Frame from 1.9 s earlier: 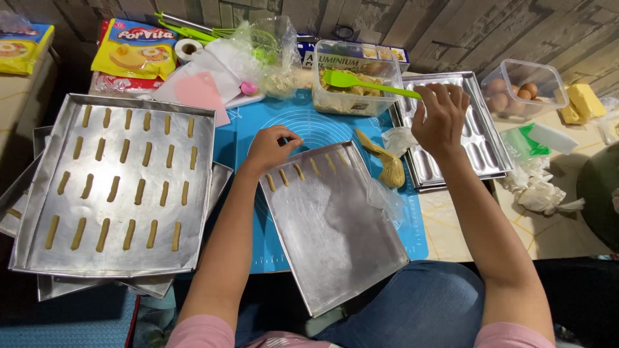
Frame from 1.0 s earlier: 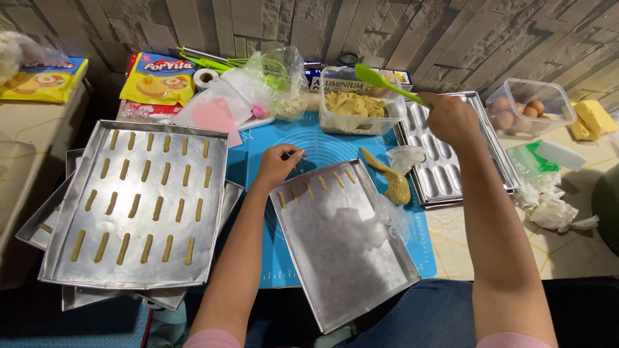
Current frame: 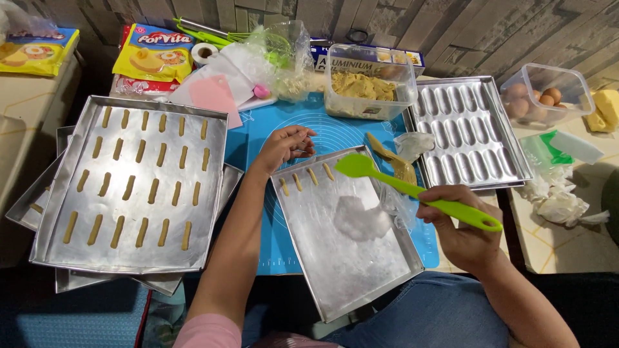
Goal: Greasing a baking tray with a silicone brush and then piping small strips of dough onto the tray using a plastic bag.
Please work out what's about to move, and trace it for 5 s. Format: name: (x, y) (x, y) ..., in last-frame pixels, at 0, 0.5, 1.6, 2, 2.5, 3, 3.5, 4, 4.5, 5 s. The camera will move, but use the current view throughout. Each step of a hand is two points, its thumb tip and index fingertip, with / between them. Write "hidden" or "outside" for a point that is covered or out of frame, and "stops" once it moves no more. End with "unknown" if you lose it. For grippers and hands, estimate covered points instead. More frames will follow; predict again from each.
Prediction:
green silicone spatula: (411, 189) (385, 197) (356, 150) (358, 153) (361, 149) (366, 143) (357, 153) (354, 144) (376, 152) (369, 201)
right hand: (425, 205)/(425, 197) (399, 196)/(393, 190) (372, 133)/(356, 145) (374, 138)/(358, 146) (378, 132)/(363, 142) (387, 129)/(372, 133) (369, 141)/(355, 144) (363, 133)/(355, 133) (393, 142)/(380, 143) (365, 206)/(379, 197)

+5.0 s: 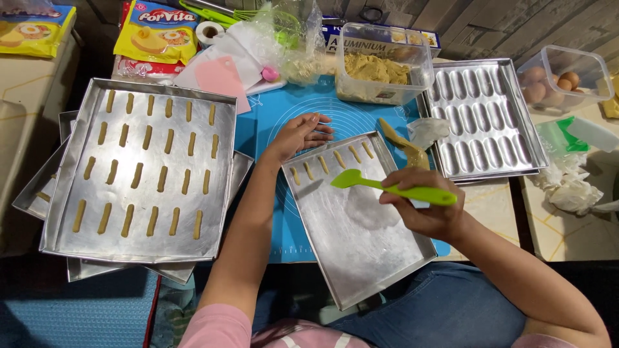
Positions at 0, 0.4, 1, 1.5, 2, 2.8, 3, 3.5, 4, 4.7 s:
green silicone spatula: (391, 189) (383, 207) (376, 197) (384, 192) (407, 179) (418, 159) (413, 152) (408, 141) (400, 144) (463, 169)
left hand: (317, 114)/(330, 120) (324, 121)/(335, 123) (324, 122)/(336, 123) (324, 122)/(335, 124) (324, 123)/(335, 125) (325, 124)/(335, 125) (326, 124)/(335, 125) (326, 124)/(336, 125) (325, 123)/(335, 124) (331, 148)/(342, 136)
right hand: (384, 193)/(399, 184) (379, 215)/(398, 209) (376, 211)/(392, 201) (388, 200)/(400, 194) (410, 177)/(422, 178) (430, 155)/(429, 152) (425, 147)/(421, 140) (420, 134)/(414, 127) (410, 140)/(407, 134) (463, 173)/(469, 170)

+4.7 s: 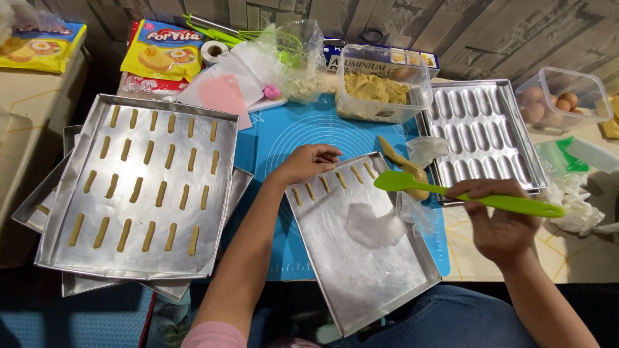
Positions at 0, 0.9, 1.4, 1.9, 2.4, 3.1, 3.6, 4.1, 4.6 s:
green silicone spatula: (462, 195) (420, 197) (427, 196) (436, 175) (415, 172) (450, 176) (438, 179) (434, 181) (436, 196)
left hand: (331, 167)/(342, 156) (331, 161)/(341, 153) (332, 158)/(340, 153) stops
right hand: (462, 199)/(469, 196) (419, 200)/(426, 196) (423, 192)/(430, 191) (452, 170)/(438, 166) (428, 167)/(415, 162) (464, 167)/(459, 166) (443, 170)/(444, 167) (439, 172)/(447, 174) (434, 189)/(446, 195)

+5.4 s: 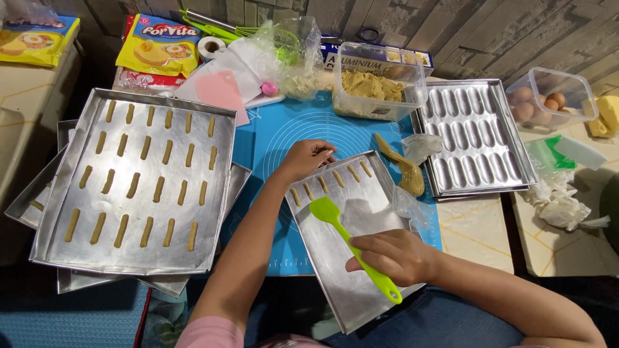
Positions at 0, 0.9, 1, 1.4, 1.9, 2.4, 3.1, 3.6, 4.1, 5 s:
green silicone spatula: (353, 246) (379, 213) (376, 210) (365, 201) (365, 195) (366, 189) (360, 199) (363, 207) (346, 162) (339, 182)
left hand: (329, 153)/(337, 153) (326, 140)/(334, 141) (326, 136)/(334, 138) (323, 127)/(335, 135) (322, 127)/(335, 135) (319, 124)/(336, 137) (317, 124)/(336, 137) (317, 125)/(336, 137) (310, 122)/(333, 133) (310, 123)/(331, 135)
right hand: (346, 271)/(362, 258) (382, 214)/(387, 208) (381, 211)/(385, 204) (373, 200)/(374, 191) (375, 193)/(374, 184) (376, 185)/(373, 178) (369, 201)/(366, 193) (372, 213)/(371, 209) (356, 150)/(348, 155) (344, 171)/(346, 167)

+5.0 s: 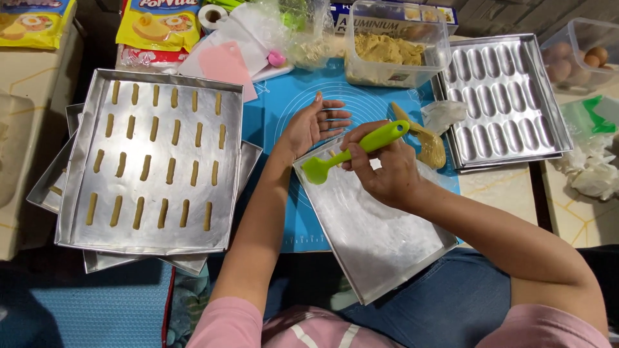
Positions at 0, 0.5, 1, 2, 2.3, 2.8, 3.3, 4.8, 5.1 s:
green silicone spatula: (351, 153) (354, 150) (350, 152) (361, 232) (360, 224) (403, 200) (484, 125) (435, 55) (435, 55)
flat aluminium baking tray: (374, 215) (374, 215) (374, 215) (374, 215) (374, 215) (374, 215) (376, 210) (360, 210) (360, 208)
left hand: (319, 92)/(343, 104) (317, 94)/(341, 104) (318, 93)/(342, 104) (318, 92)/(340, 104) (318, 93)/(341, 103) (322, 95)/(340, 105) (339, 135)/(343, 130) (328, 130)/(324, 123) (329, 129)/(325, 123)
right hand: (357, 141)/(359, 137) (360, 139)/(362, 130) (357, 142)/(358, 136) (364, 256)/(361, 242) (353, 247)/(352, 235) (397, 221)/(395, 206) (488, 133)/(488, 132) (405, 136)/(414, 115) (431, 114)/(439, 110)

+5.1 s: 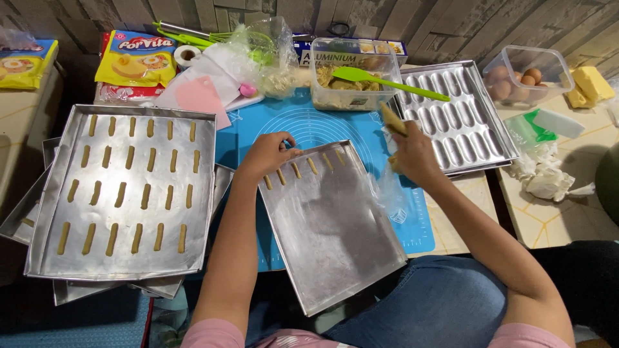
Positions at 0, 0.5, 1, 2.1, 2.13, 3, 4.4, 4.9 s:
flat aluminium baking tray: (330, 225) (337, 206) (339, 201) stops
plastic piping bag of dough: (398, 160) (386, 230) (339, 244) (334, 241) (334, 241) (334, 242) (339, 247) (342, 249)
left hand: (299, 154)/(295, 149) (301, 144)/(296, 145) (298, 145)/(296, 141) (291, 132)/(295, 137) stops
right hand: (391, 136)/(398, 131) (367, 211)/(354, 192) (316, 222)/(319, 218) (315, 217)/(318, 214) (315, 218)/(318, 215) (314, 220)/(319, 218) (319, 224)/(324, 224) (323, 225)/(328, 226)

